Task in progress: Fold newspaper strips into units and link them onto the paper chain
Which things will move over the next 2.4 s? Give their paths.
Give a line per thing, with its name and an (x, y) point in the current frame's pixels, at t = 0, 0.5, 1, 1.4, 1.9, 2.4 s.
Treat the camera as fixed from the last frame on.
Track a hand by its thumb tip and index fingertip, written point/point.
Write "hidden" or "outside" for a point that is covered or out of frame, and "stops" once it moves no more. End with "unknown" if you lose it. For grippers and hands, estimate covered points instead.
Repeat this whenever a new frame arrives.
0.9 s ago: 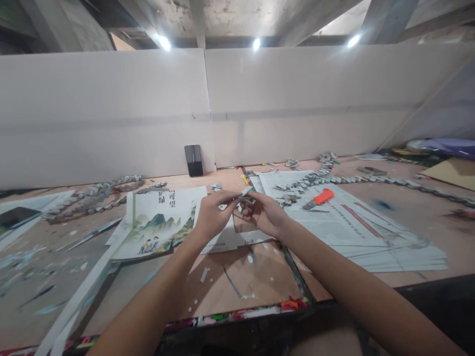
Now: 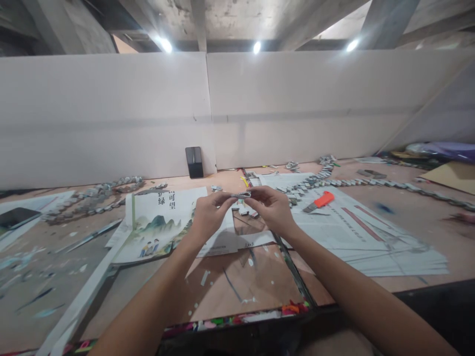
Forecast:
left hand: (235, 199)/(235, 200) (241, 204)/(243, 202) (244, 204)/(246, 209) stops
right hand: (246, 200)/(247, 193) (245, 204)/(243, 199) (245, 205)/(241, 196) (247, 207)/(241, 201) (247, 204)/(241, 202) (246, 201)/(240, 198)

